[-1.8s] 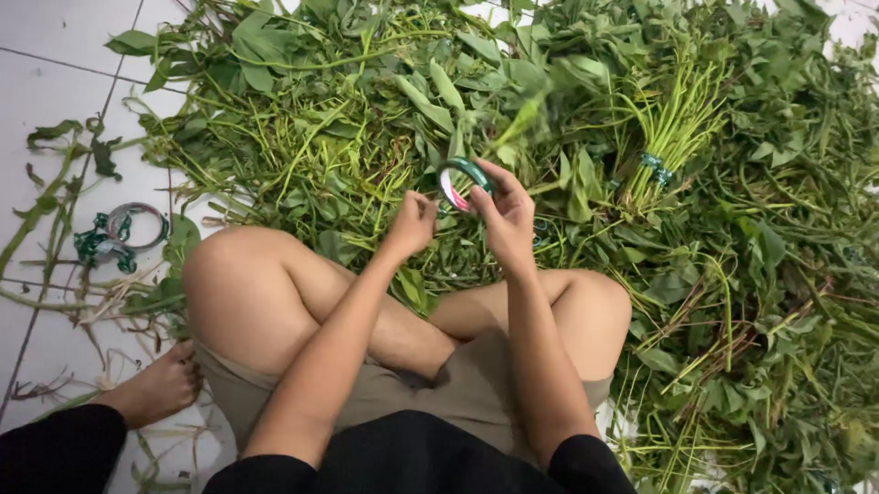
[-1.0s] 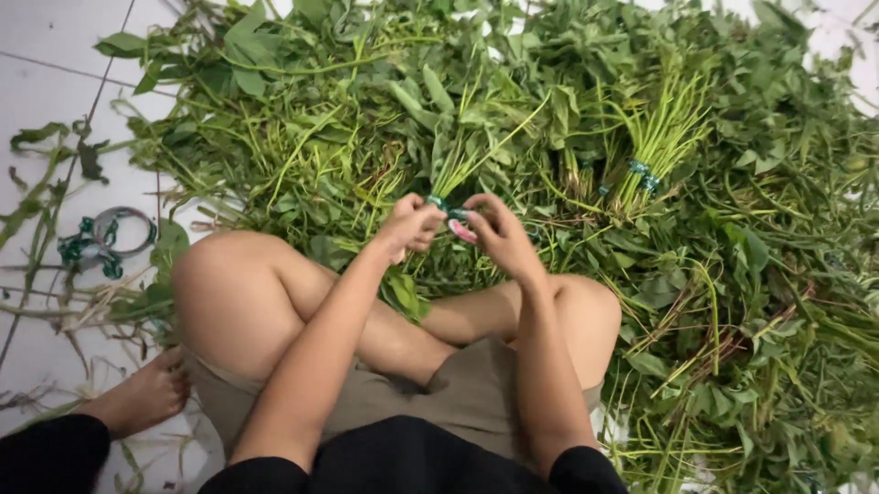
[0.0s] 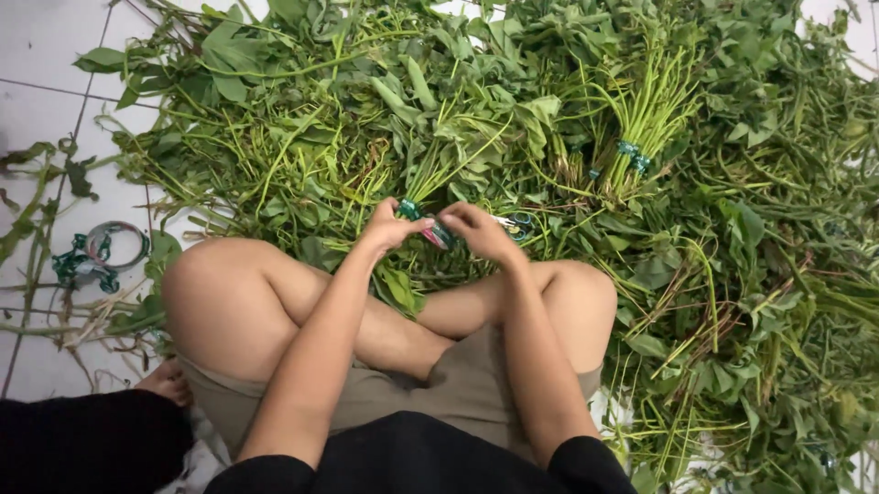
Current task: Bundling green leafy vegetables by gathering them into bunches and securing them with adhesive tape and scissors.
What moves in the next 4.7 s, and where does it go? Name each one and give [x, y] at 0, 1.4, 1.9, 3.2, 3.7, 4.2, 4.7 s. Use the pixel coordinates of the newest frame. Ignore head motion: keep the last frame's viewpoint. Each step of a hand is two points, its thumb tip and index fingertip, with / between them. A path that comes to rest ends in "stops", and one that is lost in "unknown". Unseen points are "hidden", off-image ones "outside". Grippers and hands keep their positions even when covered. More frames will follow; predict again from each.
green adhesive tape roll: [438, 233] [443, 239] [448, 239] [451, 264] [451, 264] [444, 259] [453, 225]
scissors with teal handles: [512, 224] [479, 214] [462, 206] [521, 215] stops
leafy bunch of greens with tape band: [433, 170] [442, 166] [445, 167] [448, 156] [534, 96] [702, 30] [643, 106]
left hand: [429, 221]/[405, 210] [444, 229]/[407, 197] [447, 236]/[412, 196] [442, 203]/[439, 215] [482, 231]/[455, 195] [421, 275]/[424, 257] [452, 232]/[438, 225]
right hand: [444, 221]/[443, 217] [503, 230]/[511, 219] [481, 228]/[486, 209] [467, 199]/[458, 203] [509, 132]/[507, 146] [638, 84]/[712, 84] [455, 246]/[457, 224]

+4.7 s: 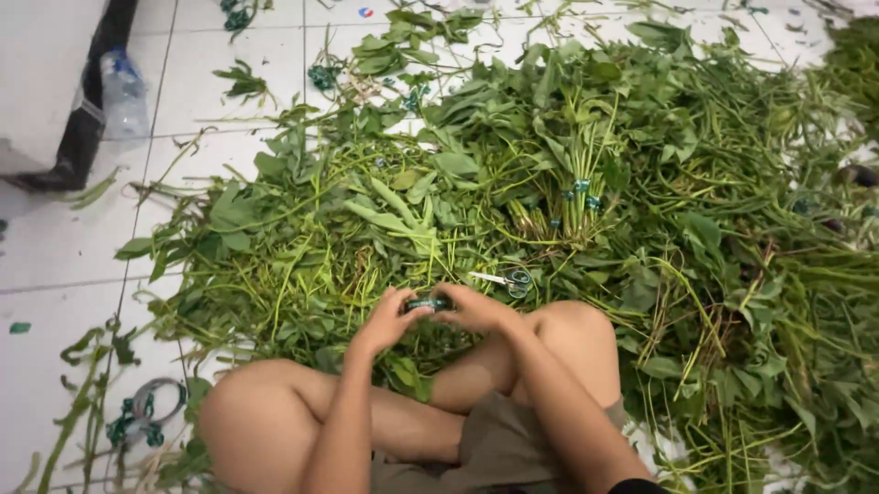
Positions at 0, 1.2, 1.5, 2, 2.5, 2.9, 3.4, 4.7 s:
green adhesive tape roll: [427, 303] [466, 249] [457, 249] stops
bunch of bright green stems: hidden hidden hidden hidden hidden [438, 240] [415, 250] [387, 261]
left hand: [430, 311]/[417, 307] [422, 288]/[422, 279] [379, 269]/[380, 267] [357, 269]/[350, 270] [271, 295]/[262, 294] [260, 224]/[275, 224] [371, 270]/[372, 263] [367, 266]/[362, 264]
right hand: [435, 322]/[433, 302] [460, 255]/[473, 236] [402, 291]/[393, 269] [420, 261]/[413, 251] [436, 246]/[431, 236] [449, 252]/[442, 230] [427, 265]/[425, 259] [392, 274]/[386, 266]

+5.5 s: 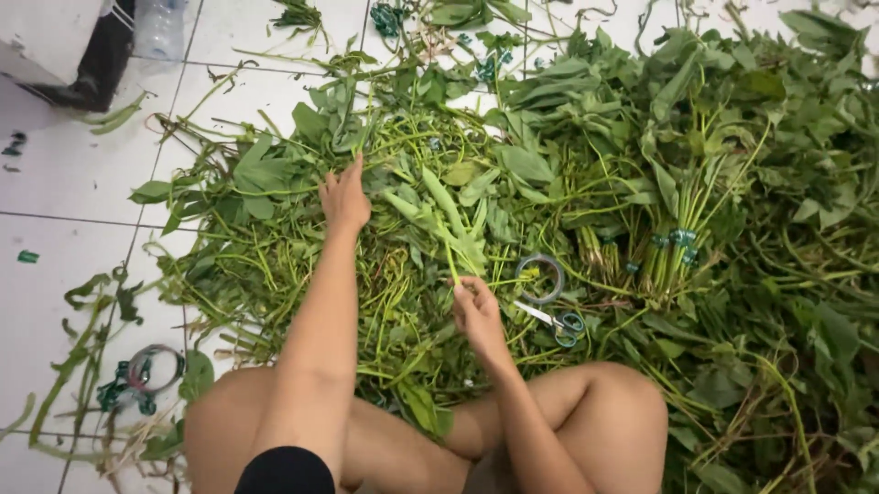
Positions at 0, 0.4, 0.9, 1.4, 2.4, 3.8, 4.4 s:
bunch of bright green stems: [450, 263] [465, 263] [471, 267] [509, 244] [494, 259] [472, 259] [506, 260]
left hand: [358, 195]/[356, 157] [376, 183]/[379, 182] [466, 324]/[470, 325] [387, 229]/[395, 220] [382, 192]/[386, 168] [402, 163]/[388, 169] [389, 209]/[391, 205]
right hand: [457, 287]/[450, 282] [466, 284]/[459, 281] [479, 278]/[466, 277] [514, 269]/[505, 278] [503, 277]/[489, 281] [464, 285]/[456, 281] [502, 280]/[495, 279]

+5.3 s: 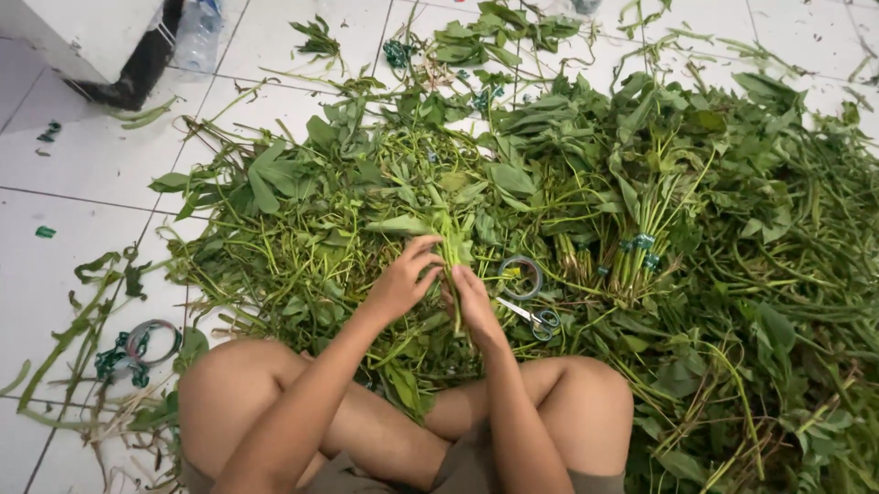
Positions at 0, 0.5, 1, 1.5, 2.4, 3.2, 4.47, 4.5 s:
bunch of bright green stems: [452, 255] [447, 253] [487, 251] [473, 247] [473, 259] [478, 252] [443, 265] [431, 268]
left hand: [436, 268]/[441, 265] [435, 258]/[439, 256] [406, 180]/[404, 173] [389, 198]/[389, 192] [290, 192]/[293, 146] [450, 292]/[443, 283] [440, 261]/[454, 278] [433, 254]/[451, 273]
right hand: [456, 268]/[443, 273] [438, 280]/[439, 277] [476, 267]/[477, 267] [471, 262]/[464, 267] [470, 275]/[468, 280] [477, 262]/[465, 269] [437, 300]/[439, 305] [424, 308]/[427, 312]

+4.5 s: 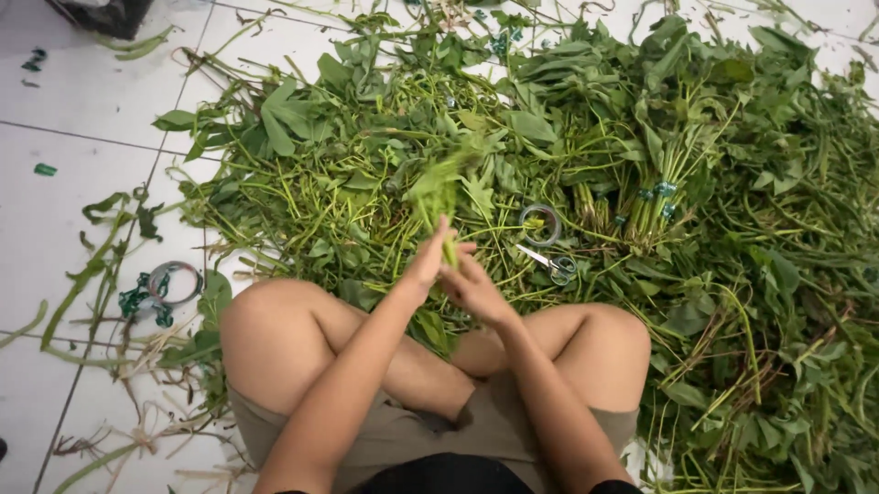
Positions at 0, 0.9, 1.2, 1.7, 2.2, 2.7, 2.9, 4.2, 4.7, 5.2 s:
bunch of bright green stems: [444, 222] [505, 212] [536, 211] [513, 208] [472, 221] [480, 220] [515, 215] [504, 218] [463, 230] [460, 234]
left hand: [448, 207]/[461, 229] [392, 191]/[381, 201] [383, 200]/[382, 199] [408, 159]/[410, 148] [466, 197]/[457, 179] [393, 189]/[381, 177] [370, 222]/[353, 208] [429, 188]/[421, 184] [441, 194]/[434, 196] [380, 217]/[363, 220]
right hand: [437, 262]/[440, 267] [504, 235]/[491, 255] [532, 230]/[516, 244] [507, 231]/[495, 245] [473, 245]/[459, 257] [475, 238]/[470, 255] [504, 230]/[495, 245] [488, 234]/[488, 246] [460, 250]/[451, 259] [454, 255]/[445, 263]

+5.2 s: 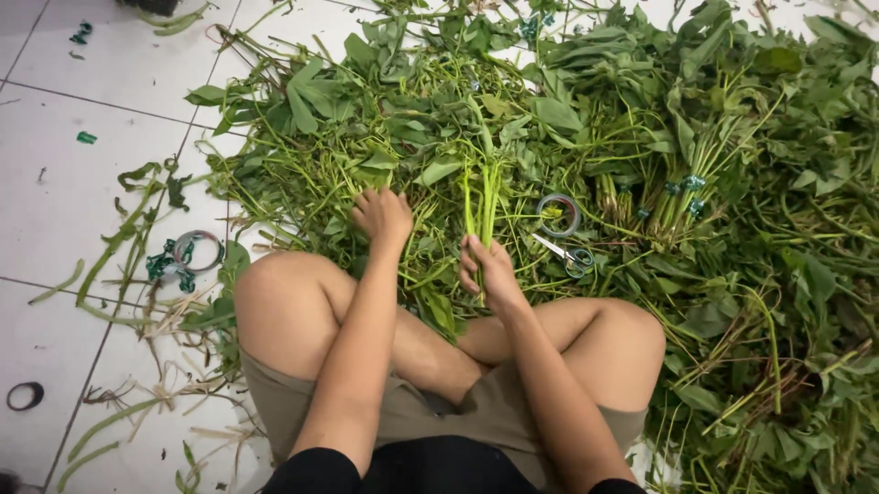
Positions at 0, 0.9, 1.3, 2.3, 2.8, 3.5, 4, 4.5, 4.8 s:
bunch of bright green stems: [483, 215] [518, 205] [516, 207] [581, 213] [543, 207] [498, 209] [507, 208] [479, 219] [478, 207]
left hand: [405, 195]/[388, 196] [452, 196]/[446, 176] [479, 230]/[481, 200] [465, 212]/[458, 173] [474, 228]/[473, 188] [479, 232]/[481, 200] [480, 217]/[470, 216] [488, 241]/[495, 249] [480, 227]/[478, 234]
right hand: [476, 236]/[467, 244] [506, 222]/[498, 228] [506, 225]/[497, 232] [566, 218]/[553, 221] [524, 219]/[511, 225] [490, 228]/[480, 239] [490, 227]/[481, 237] [467, 270]/[468, 277] [494, 282]/[500, 278]

